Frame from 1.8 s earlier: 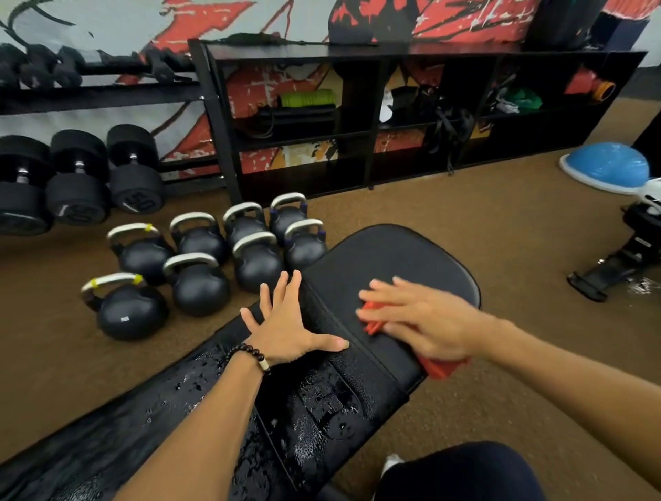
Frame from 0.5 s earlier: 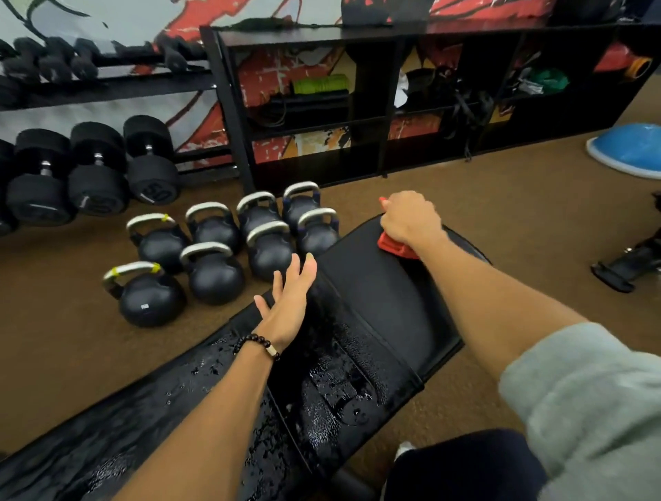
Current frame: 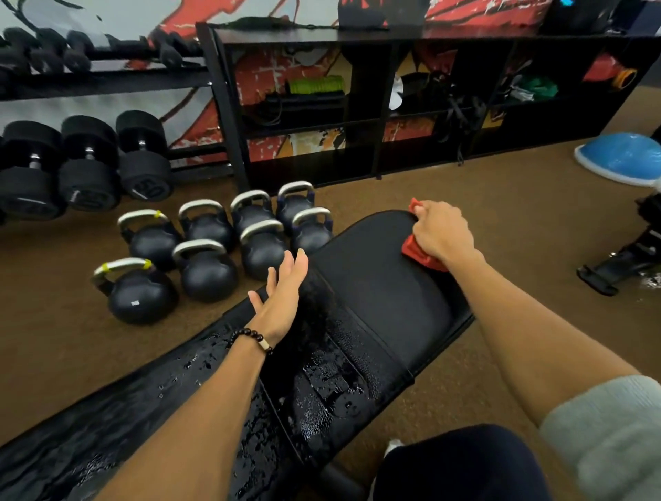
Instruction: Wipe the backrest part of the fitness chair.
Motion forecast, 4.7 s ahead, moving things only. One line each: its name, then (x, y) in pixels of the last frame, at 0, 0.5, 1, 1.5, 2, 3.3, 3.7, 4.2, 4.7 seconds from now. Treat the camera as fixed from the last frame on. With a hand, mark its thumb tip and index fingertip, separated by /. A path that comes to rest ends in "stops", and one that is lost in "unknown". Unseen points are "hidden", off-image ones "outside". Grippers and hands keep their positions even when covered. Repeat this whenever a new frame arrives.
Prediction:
red towel: (421, 246) (431, 259) (452, 292) (336, 279) (355, 307) (456, 304) (365, 331) (411, 336) (424, 349)
left hand: (303, 258)/(299, 243) (301, 253)/(297, 244) (312, 252)/(302, 244) (305, 252)/(297, 242) (304, 254)/(299, 244) (318, 255)/(313, 246) (310, 259)/(308, 246) (318, 255)/(313, 246) (316, 262)/(315, 245)
right hand: (423, 216)/(421, 216) (433, 233)/(428, 214) (453, 256)/(446, 235) (321, 255)/(313, 256) (340, 277)/(325, 258) (449, 275)/(432, 248) (362, 311)/(337, 281) (425, 306)/(419, 276) (451, 327)/(485, 312)

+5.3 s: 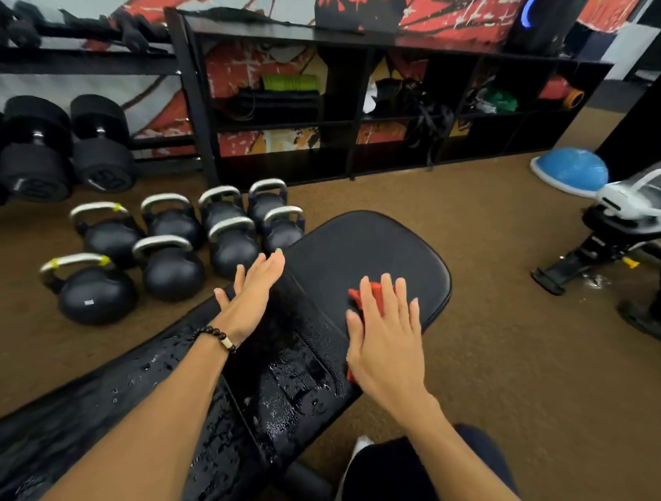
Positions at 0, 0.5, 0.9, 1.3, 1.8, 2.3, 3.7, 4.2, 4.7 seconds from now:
red towel: (366, 315) (313, 279) (358, 242) (401, 281) (401, 307) (368, 316) (338, 275) (363, 279) (394, 271)
right hand: (358, 313)/(371, 280) (294, 251)/(285, 247) (353, 219)/(352, 211) (386, 249)/(374, 228) (382, 275)/(365, 251) (348, 281)/(335, 257) (338, 250)/(340, 230) (366, 256)/(368, 230) (399, 251)/(403, 228)

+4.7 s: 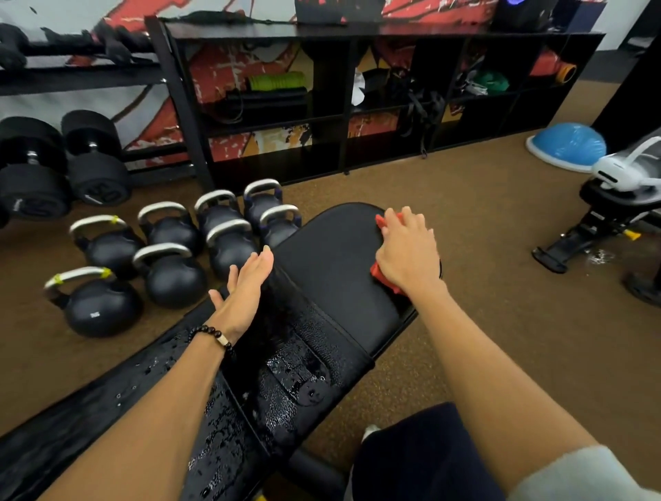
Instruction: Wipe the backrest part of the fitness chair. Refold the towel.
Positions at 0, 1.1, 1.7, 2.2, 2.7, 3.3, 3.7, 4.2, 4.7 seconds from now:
red towel: (385, 260) (385, 222) (213, 350) (175, 382) (206, 394) (233, 369) (231, 376) (222, 348) (255, 322)
left hand: (269, 252)/(269, 242) (225, 247)/(235, 244) (191, 294)/(199, 302) (149, 265)/(122, 306) (178, 384)/(179, 287) (192, 322)/(177, 276) (199, 318)/(219, 299) (206, 336)/(201, 292) (233, 311)/(231, 293)
right hand: (389, 240)/(391, 217) (370, 185)/(372, 159) (223, 261)/(203, 265) (194, 358)/(189, 355) (166, 421)/(182, 350) (281, 310)/(274, 305) (289, 285)/(259, 291) (254, 356)/(259, 322) (288, 319)/(289, 301)

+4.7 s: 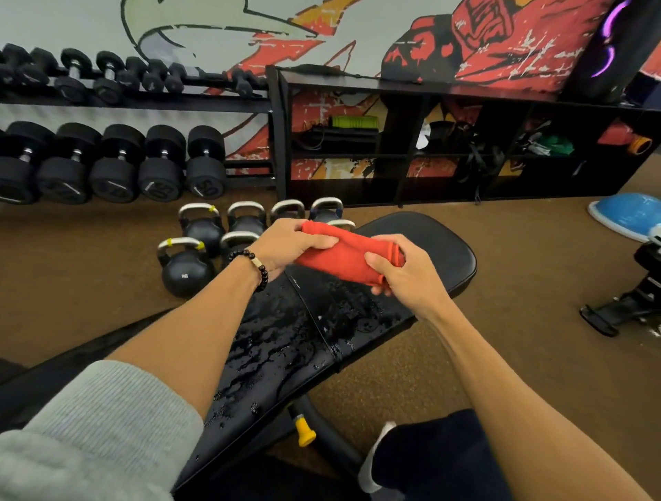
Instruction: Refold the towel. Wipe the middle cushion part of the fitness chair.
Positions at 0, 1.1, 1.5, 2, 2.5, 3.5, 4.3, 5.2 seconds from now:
red towel: (347, 255) (359, 302) (369, 310) (330, 309) (337, 317) (358, 350) (342, 334) (328, 312)
left hand: (336, 245)/(332, 238) (297, 277)/(284, 264) (308, 299)/(283, 267) (284, 291)/(276, 269) (272, 291)/(276, 270) (314, 300)/(280, 280) (316, 321)/(289, 290) (301, 306)/(281, 275)
right hand: (370, 254)/(371, 245) (357, 285)/(348, 266) (358, 285)/(352, 265) (315, 294)/(300, 272) (324, 303)/(307, 287) (365, 345)/(351, 314) (329, 312)/(337, 283) (321, 301)/(317, 275)

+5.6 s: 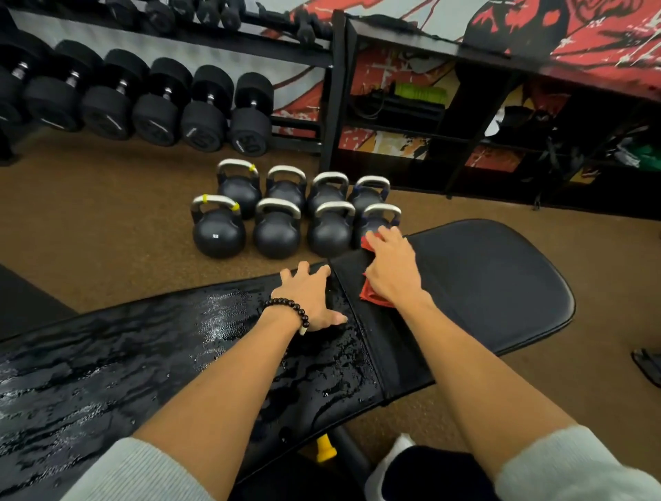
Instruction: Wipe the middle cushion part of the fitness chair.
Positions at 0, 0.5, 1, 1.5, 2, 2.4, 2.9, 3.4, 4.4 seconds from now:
red towel: (374, 279) (356, 278) (353, 294) (351, 296) (377, 361) (359, 334) (355, 296) (362, 312) (375, 372)
left hand: (346, 320)/(327, 269) (345, 320)/(318, 273) (347, 321)/(314, 277) (345, 324)/(313, 276) (343, 326)/(317, 280) (343, 326)/(317, 278) stops
right hand: (374, 270)/(371, 239) (357, 268)/(350, 252) (353, 296)/(341, 270) (344, 287)/(336, 251) (376, 342)/(351, 314) (350, 321)/(342, 287) (349, 291)/(345, 269) (359, 297)/(340, 263) (378, 356)/(353, 323)

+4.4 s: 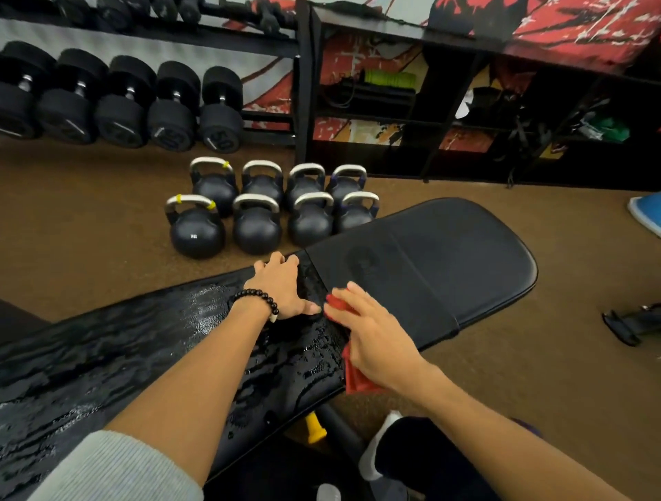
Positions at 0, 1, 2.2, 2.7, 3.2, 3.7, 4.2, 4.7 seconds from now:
red towel: (354, 351) (338, 305) (410, 341) (393, 335) (377, 331) (374, 334) (395, 340) (409, 332)
left hand: (320, 311)/(295, 263) (320, 311)/(303, 255) (319, 308)/(310, 258) stops
right hand: (356, 336)/(330, 307) (332, 288)/(328, 251) (417, 350)/(404, 305) (393, 329)/(381, 283) (365, 304)/(356, 260) (371, 296)/(358, 266) (400, 312)/(382, 277) (415, 306)/(405, 267)

